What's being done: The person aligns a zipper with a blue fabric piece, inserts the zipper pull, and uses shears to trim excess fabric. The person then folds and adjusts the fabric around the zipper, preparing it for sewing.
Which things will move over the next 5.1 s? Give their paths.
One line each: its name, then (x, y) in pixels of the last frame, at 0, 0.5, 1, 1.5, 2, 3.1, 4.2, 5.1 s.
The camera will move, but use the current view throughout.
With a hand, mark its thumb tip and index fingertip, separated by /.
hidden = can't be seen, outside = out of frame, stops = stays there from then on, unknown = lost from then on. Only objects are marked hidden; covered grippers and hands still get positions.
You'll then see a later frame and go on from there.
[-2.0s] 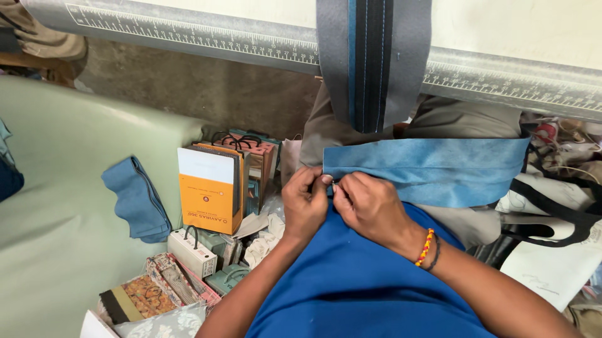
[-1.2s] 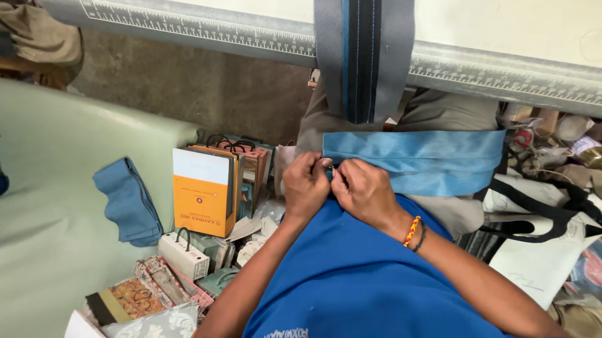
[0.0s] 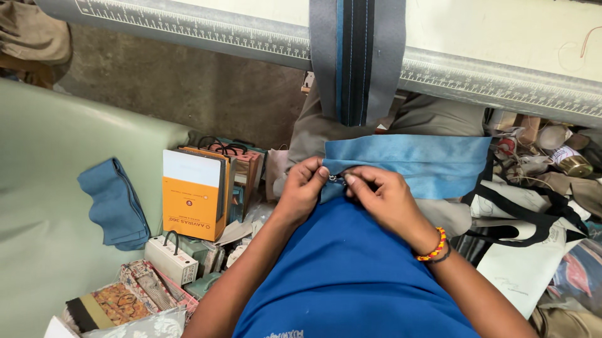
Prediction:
blue fabric strip with zipper: (404, 164) (408, 160) (413, 154) (422, 154) (417, 153) (380, 184) (446, 225) (408, 169)
small metal zipper pull: (335, 178) hidden hidden hidden hidden (356, 195) (403, 220) (446, 156)
left hand: (328, 168)/(336, 170) (335, 160)/(337, 162) (340, 152)/(342, 152) (351, 151)/(352, 148) (349, 150)/(352, 146) (354, 179)/(355, 174) (382, 237)/(387, 214) (384, 210)/(384, 179)
right hand: (350, 180)/(343, 176) (341, 169)/(346, 174) (349, 158)/(355, 165) (359, 153)/(361, 165) (355, 150)/(359, 163) (369, 200)/(368, 180) (410, 233)/(432, 182) (429, 175)/(463, 144)

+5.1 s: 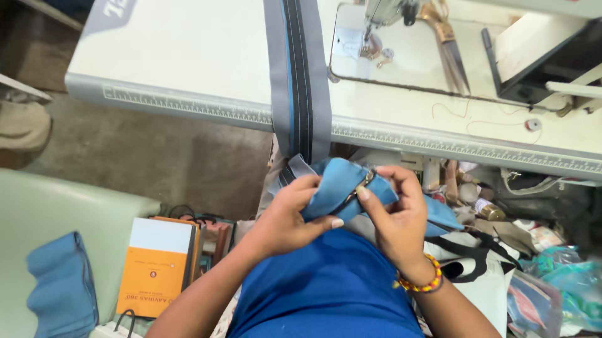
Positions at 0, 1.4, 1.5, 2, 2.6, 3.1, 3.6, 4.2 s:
blue fabric strip with zipper: (346, 190) (326, 239) (333, 249) (326, 239) (324, 245) (313, 241) (311, 233) (309, 235)
small metal zipper pull: (368, 177) (339, 220) (383, 193) (376, 211) (338, 237) (335, 237) (326, 231) (329, 235)
left hand: (335, 225)/(331, 200) (330, 242)/(327, 235) (330, 245)/(327, 239) (327, 241)/(325, 226) (326, 246)/(325, 231) (328, 248)/(326, 233) (318, 237)/(320, 213) (323, 242)/(325, 218)
right hand: (360, 191)/(377, 168) (354, 213)/(358, 209) (382, 201)/(384, 197) (379, 201)/(371, 204) (349, 238)/(346, 236) (339, 247)/(339, 231) (332, 242)/(330, 226) (335, 243)/(335, 233)

